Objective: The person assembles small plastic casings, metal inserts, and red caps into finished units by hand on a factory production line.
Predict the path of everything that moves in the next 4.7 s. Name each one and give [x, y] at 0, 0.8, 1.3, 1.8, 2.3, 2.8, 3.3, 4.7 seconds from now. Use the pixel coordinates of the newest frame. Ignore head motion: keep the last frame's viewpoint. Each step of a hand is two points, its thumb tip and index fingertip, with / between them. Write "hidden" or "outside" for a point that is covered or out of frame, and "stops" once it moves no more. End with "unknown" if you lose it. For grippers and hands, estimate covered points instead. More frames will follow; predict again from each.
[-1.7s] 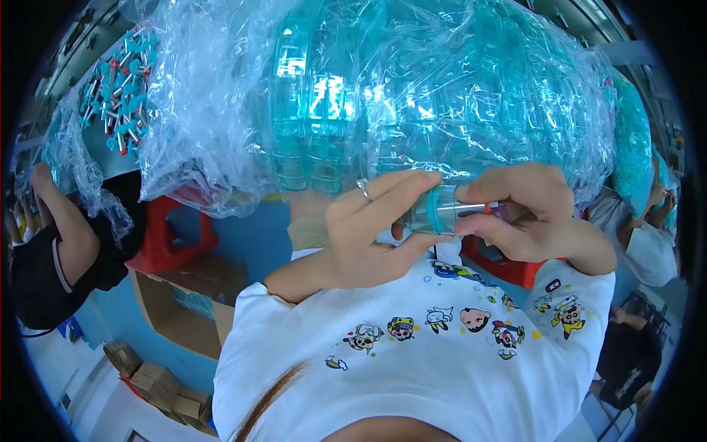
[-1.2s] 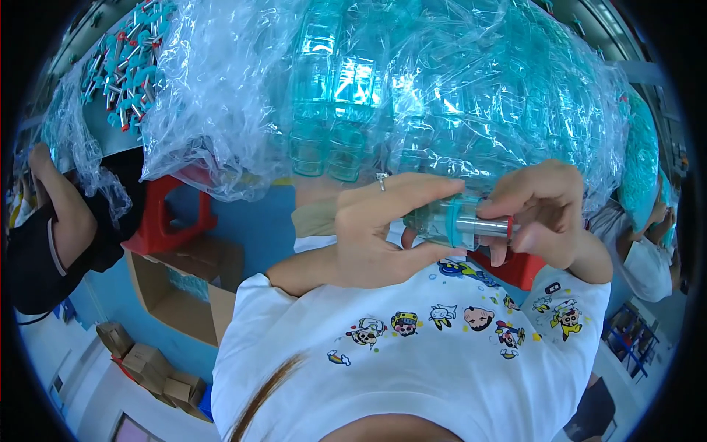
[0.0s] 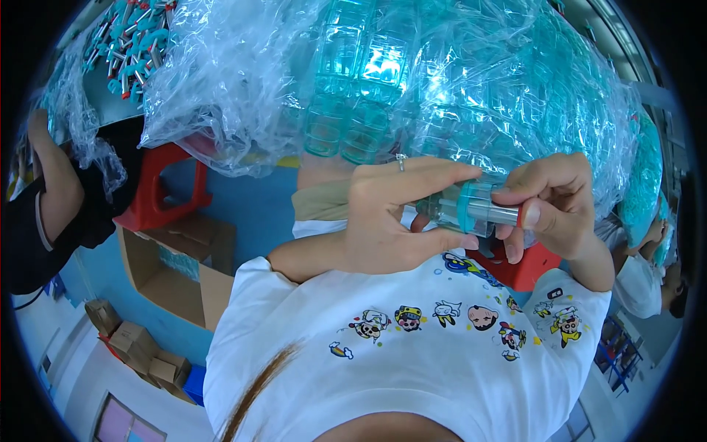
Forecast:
teal casing with red-capped insert fitted: [466, 208] [470, 208] [497, 201] [491, 201] [502, 180] [551, 70] hidden hidden
left hand: [469, 237]/[475, 174] [475, 235]/[479, 172] [477, 242]/[489, 163] [463, 234]/[472, 157] [471, 219]/[480, 143] [508, 159]/[491, 31] [455, 148]/[472, 103] [434, 98]/[431, 44]
right hand: [523, 209]/[500, 202] [523, 205]/[502, 198] [536, 217]/[516, 188] [489, 231]/[496, 179] [489, 202]/[502, 167] [528, 106]/[530, 68] outside outside

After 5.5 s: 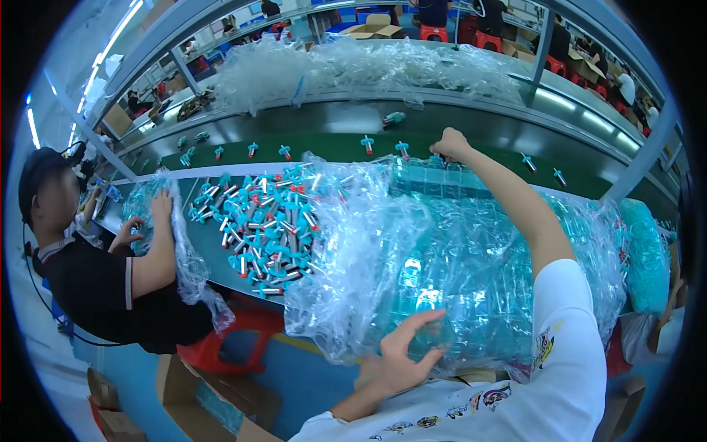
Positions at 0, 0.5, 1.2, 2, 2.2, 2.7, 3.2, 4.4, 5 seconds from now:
clear teal plastic casing: [429, 335] [436, 338] [472, 362] [474, 369] [477, 372] [479, 363] [474, 367] [474, 362] [466, 362]
metal insert with red cap and teal collar: hidden [458, 136] [510, 351] [496, 358] [494, 363] [494, 356] [488, 360] [485, 358] [476, 362]
left hand: [440, 347]/[437, 314] [452, 349]/[440, 311] [470, 374]/[468, 340] [476, 383]/[471, 350] [481, 387]/[476, 353] [485, 374]/[476, 344] [482, 381]/[469, 346] [485, 375]/[474, 339] [469, 381]/[459, 342]
right hand: [435, 149]/[443, 151] [465, 129]/[461, 124] [521, 353]/[521, 339] [503, 354]/[507, 352] [504, 355]/[501, 352] [504, 345]/[504, 342] [494, 355]/[495, 350] [491, 359]/[492, 346] [477, 372]/[481, 355]

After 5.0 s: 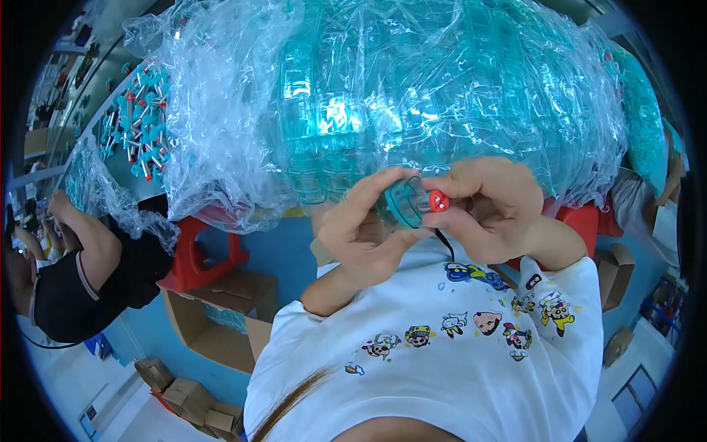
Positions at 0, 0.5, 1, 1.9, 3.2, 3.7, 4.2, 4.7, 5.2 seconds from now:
clear teal plastic casing: [402, 203] [421, 180] [410, 58] outside hidden outside stops
metal insert with red cap and teal collar: [426, 201] [448, 177] [431, 34] hidden hidden hidden hidden hidden hidden
clear teal plastic casing: hidden hidden hidden hidden hidden [279, 196] [373, 310] [410, 321] [381, 265]
metal insert with red cap and teal collar: hidden hidden hidden hidden [365, 78] [367, 92] [422, 56] [521, 118] [442, 246]
left hand: [427, 230]/[395, 169] [439, 205]/[414, 140] [408, 161]/[346, 92] [377, 160]/[386, 136] [338, 129]/[335, 92] [297, 188]/[281, 192] [373, 322]/[388, 298] [398, 349]/[442, 302] [379, 290]/[396, 235]
right hand: [434, 218]/[432, 189] [446, 207]/[445, 156] [422, 54]/[407, 8] outside [351, 69]/[337, 62] [351, 75]/[341, 68] [399, 39]/[369, 37] [527, 98]/[496, 85] [446, 234]/[432, 234]

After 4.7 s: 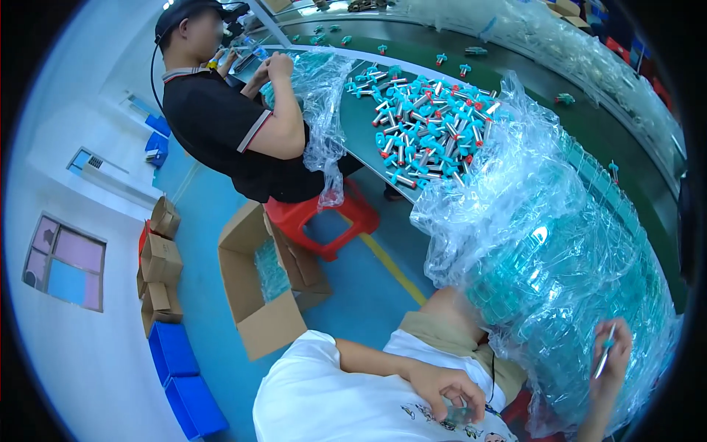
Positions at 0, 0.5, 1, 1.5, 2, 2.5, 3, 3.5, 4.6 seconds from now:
clear teal plastic casing: [457, 413] [473, 369] [468, 367] [471, 326] [474, 329] [466, 331] [475, 342] [487, 351] [497, 364]
metal insert with red cap and teal collar: [604, 354] [511, 388] [508, 383] [534, 363] [518, 353] [493, 346] [505, 358] [516, 366] [520, 372]
left hand: [438, 422]/[478, 419] [460, 381]/[495, 361] [460, 380]/[494, 358] [456, 334]/[484, 308] [459, 344]/[481, 306] [457, 358]/[474, 317] [466, 368]/[485, 329] [477, 373]/[498, 337] [488, 387]/[513, 349]
right hand: [616, 345]/[609, 327] [523, 383]/[512, 378] [499, 385]/[513, 366] [527, 367]/[532, 352] [503, 358]/[520, 340] [480, 349]/[494, 333] [489, 361]/[504, 347] [513, 370]/[524, 358] [515, 382]/[532, 367]

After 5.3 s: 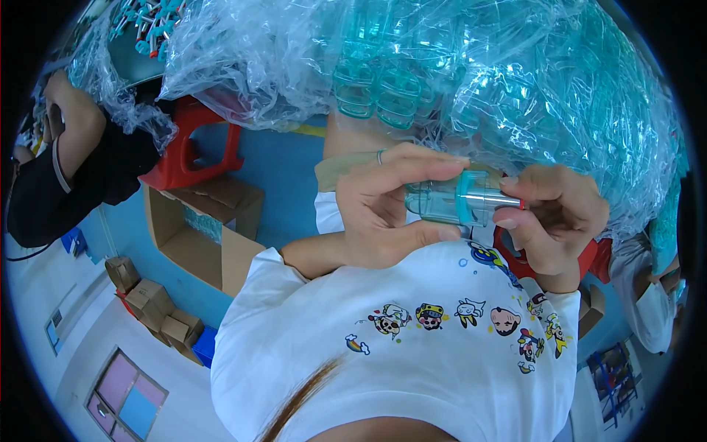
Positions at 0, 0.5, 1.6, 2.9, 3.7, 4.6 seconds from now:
clear teal plastic casing: [444, 199] [450, 199] [438, 198] [539, 144] hidden hidden
metal insert with red cap and teal collar: [488, 199] [493, 202] [468, 200] [577, 158] hidden hidden
left hand: [456, 241]/[457, 166] [457, 245]/[461, 167] [443, 241]/[447, 170] [490, 204]/[503, 96] [475, 84]/[479, 33] [483, 78]/[490, 35]
right hand: [494, 216]/[507, 187] [500, 219]/[512, 193] [472, 221]/[480, 188] [539, 167]/[547, 138] unknown

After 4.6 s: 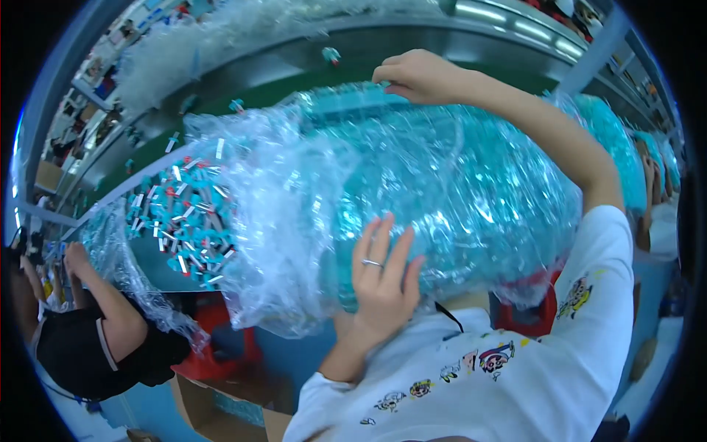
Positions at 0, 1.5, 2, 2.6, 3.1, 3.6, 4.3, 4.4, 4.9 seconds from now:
clear teal plastic casing: hidden hidden hidden [506, 156] [441, 250] [394, 291] [399, 286] [399, 282] [390, 276]
left hand: [418, 257]/[410, 232] [467, 240]/[463, 203] [469, 238]/[466, 200] [444, 229]/[422, 186] [475, 268]/[436, 203] [435, 297]/[399, 263] [435, 300]/[403, 257] [434, 292]/[403, 253] [425, 284]/[395, 248]
right hand: [392, 93]/[383, 83] [465, 156]/[460, 140] [489, 111]/[484, 103] [520, 119]/[494, 129] [454, 217]/[429, 217] [413, 174]/[409, 172] [461, 162]/[451, 152] [488, 103]/[480, 93] [515, 94]/[513, 90]

